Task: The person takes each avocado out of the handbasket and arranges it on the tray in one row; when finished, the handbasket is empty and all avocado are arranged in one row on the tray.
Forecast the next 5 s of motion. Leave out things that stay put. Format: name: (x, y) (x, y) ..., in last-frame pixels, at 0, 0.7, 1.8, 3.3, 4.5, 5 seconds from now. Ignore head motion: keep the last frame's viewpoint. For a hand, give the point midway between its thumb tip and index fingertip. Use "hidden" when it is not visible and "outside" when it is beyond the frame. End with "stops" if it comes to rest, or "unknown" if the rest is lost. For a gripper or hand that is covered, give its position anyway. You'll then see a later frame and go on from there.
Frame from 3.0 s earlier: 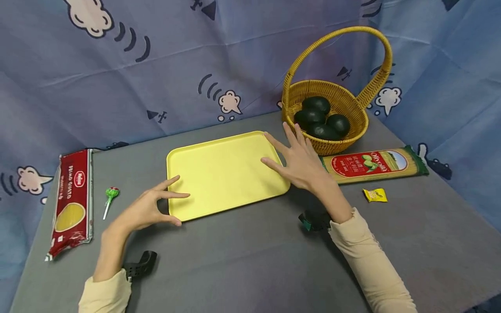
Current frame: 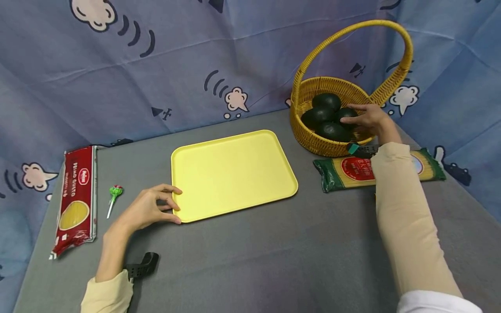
dark green avocado: (346, 117) (344, 116) (352, 113) (342, 118) (257, 149) (236, 152)
right hand: (352, 112) (351, 110) (359, 105) (356, 119) (271, 150) (249, 151)

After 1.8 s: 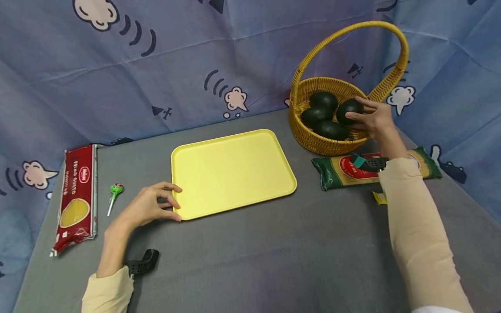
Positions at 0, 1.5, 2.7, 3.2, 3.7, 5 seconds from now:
dark green avocado: (349, 112) (340, 117) (257, 147) (236, 151) (221, 151) (197, 152)
right hand: (357, 105) (353, 117) (270, 148) (249, 150) (234, 149) (209, 149)

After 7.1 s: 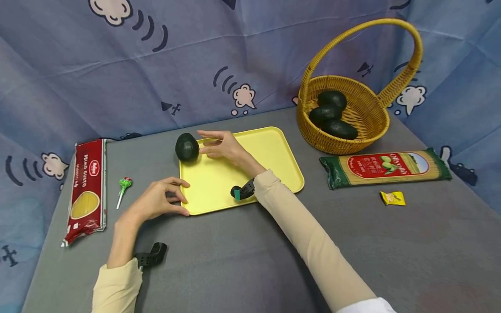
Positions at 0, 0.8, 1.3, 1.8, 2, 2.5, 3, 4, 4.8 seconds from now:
right hand: (208, 142) (246, 140) (278, 134) (315, 124) (329, 120) (358, 116) (355, 120) (348, 120) (342, 119)

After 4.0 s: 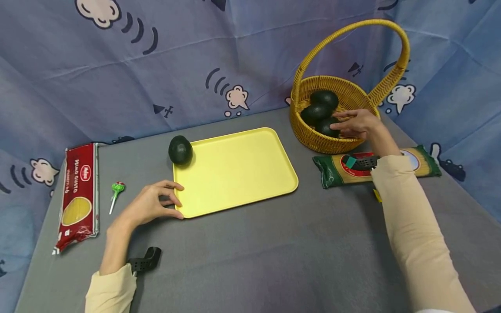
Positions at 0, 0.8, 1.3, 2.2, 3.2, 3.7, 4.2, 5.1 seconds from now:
dark green avocado: (328, 127) (325, 125) (329, 123) (331, 122) (321, 119) (299, 128) (272, 138) (239, 137)
right hand: (340, 120) (334, 119) (339, 116) (343, 116) (337, 116) (314, 127) (286, 136) (254, 133)

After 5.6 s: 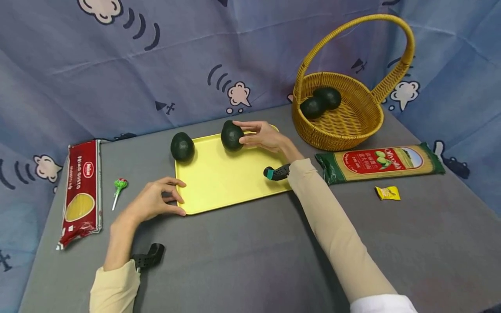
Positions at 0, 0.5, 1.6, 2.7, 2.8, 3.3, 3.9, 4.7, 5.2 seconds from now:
dark green avocado: (232, 136) (224, 139) (210, 138) (205, 139) stops
right hand: (246, 132) (238, 136) (222, 136) (220, 135) (220, 136) (230, 132) (260, 126) (332, 99) (344, 85)

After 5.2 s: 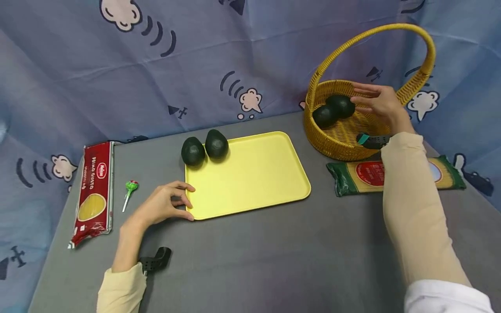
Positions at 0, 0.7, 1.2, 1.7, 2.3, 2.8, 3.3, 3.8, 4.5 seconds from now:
dark green avocado: (341, 105) (341, 105) (337, 104) (339, 104) (344, 106) (351, 105) (356, 106) (361, 111) (358, 115)
right hand: (359, 92) (352, 97) (350, 99) (351, 102) (352, 104) (359, 101) (367, 102) (369, 108) (368, 111)

